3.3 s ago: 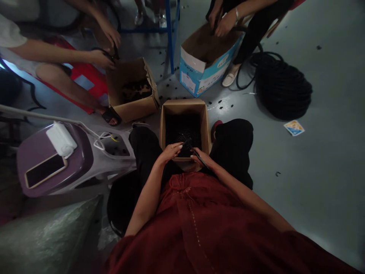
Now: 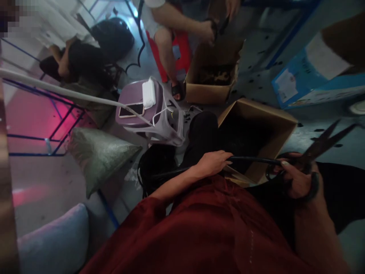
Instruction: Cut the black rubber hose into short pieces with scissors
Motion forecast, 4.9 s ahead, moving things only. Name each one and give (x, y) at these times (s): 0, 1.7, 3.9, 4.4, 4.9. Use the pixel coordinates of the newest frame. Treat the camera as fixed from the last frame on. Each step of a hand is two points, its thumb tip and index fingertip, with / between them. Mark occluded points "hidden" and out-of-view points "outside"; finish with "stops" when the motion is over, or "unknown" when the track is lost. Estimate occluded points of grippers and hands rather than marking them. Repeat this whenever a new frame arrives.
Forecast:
black-handled scissors: (308, 158) hidden (250, 164) stops
long black rubber hose: (245, 159) (214, 157) (240, 150) (236, 144) (237, 142)
left hand: (231, 164)/(232, 158) (145, 164)/(143, 165) (241, 152)/(244, 150) (235, 147)/(240, 144) (237, 144)/(238, 141)

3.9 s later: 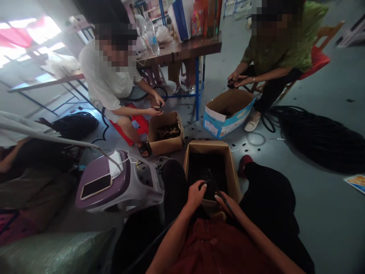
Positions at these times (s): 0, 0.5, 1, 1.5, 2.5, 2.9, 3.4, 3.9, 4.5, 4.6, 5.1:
black-handled scissors: (218, 191) (218, 192) (217, 190) (216, 191) (216, 193) (217, 194) (216, 191) (217, 193) (216, 191) (218, 191) (222, 183)
left hand: (205, 184)/(207, 182) (199, 182)/(202, 178) (200, 179)/(201, 176) (205, 180)/(206, 178) (207, 181)/(207, 178) stops
right hand: (215, 197)/(213, 193) (215, 198)/(215, 191) (215, 198)/(215, 190) (213, 199)/(213, 189) (212, 198)/(213, 189) (214, 199)/(213, 190) (217, 200)/(214, 194) (218, 201)/(216, 197) (218, 200)/(217, 198) (218, 199)/(217, 197) (217, 188)/(217, 190)

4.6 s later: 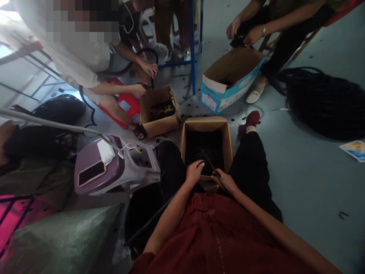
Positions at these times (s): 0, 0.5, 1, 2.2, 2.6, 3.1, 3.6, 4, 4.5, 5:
black-handled scissors: (213, 168) (218, 162) (220, 157) (218, 163) (215, 172) stops
long black rubber hose: (202, 162) (206, 164) (210, 172) (200, 158) (199, 159) (203, 162) (204, 163) stops
left hand: (203, 163)/(204, 160) (203, 168)/(204, 159) (209, 177)/(212, 170) (200, 160)/(200, 158) (200, 161)/(201, 158) (204, 163)/(204, 160) (205, 164)/(206, 162) (206, 164)/(208, 165) (206, 164)/(207, 167) (207, 166)/(208, 168)
right hand: (213, 176)/(213, 174) (212, 167)/(213, 168) (212, 168)/(215, 163) (216, 173)/(216, 168) (213, 179)/(212, 173) stops

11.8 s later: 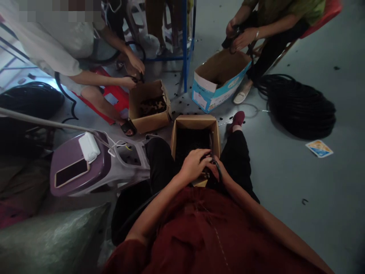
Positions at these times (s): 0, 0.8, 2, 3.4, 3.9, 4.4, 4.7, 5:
black-handled scissors: hidden (207, 158) (203, 166) (204, 169) (209, 167) (203, 170) stops
long black rubber hose: (206, 156) (189, 154) (192, 157) (194, 158) (193, 158) (189, 158) (192, 160) (193, 161)
left hand: (212, 162)/(213, 157) (187, 159)/(188, 154) (191, 161)/(193, 156) (193, 161)/(195, 158) (191, 160)/(193, 156) (190, 162)/(190, 159) (193, 162)/(194, 162) (195, 164)/(194, 163)

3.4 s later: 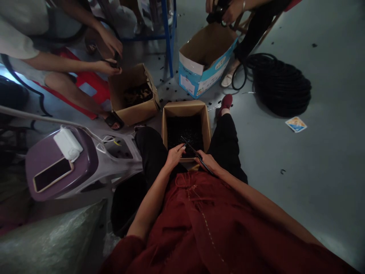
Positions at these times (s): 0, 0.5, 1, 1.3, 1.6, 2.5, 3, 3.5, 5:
black-handled scissors: (196, 154) (200, 151) (195, 155) (196, 156) (195, 156) (195, 155) (194, 155) (194, 154) (202, 143)
long black rubber hose: (185, 145) (184, 144) (180, 144) (183, 146) (184, 147) (186, 148) (186, 150) (186, 150) (193, 155)
left hand: (184, 147)/(186, 144) (182, 147)/(184, 143) (181, 148)/(182, 146) (185, 148)/(185, 148) (186, 150)/(186, 149) (187, 150)/(188, 150) (187, 149)/(188, 150) (188, 149)/(188, 150) (191, 160)/(193, 154)
right hand: (196, 159)/(195, 156) (196, 156)/(197, 155) (194, 161)/(194, 155) (193, 161)/(193, 155) (193, 162)/(194, 155) (197, 161)/(194, 157) (196, 162)/(195, 158) (198, 161)/(195, 159) (196, 151)/(198, 147)

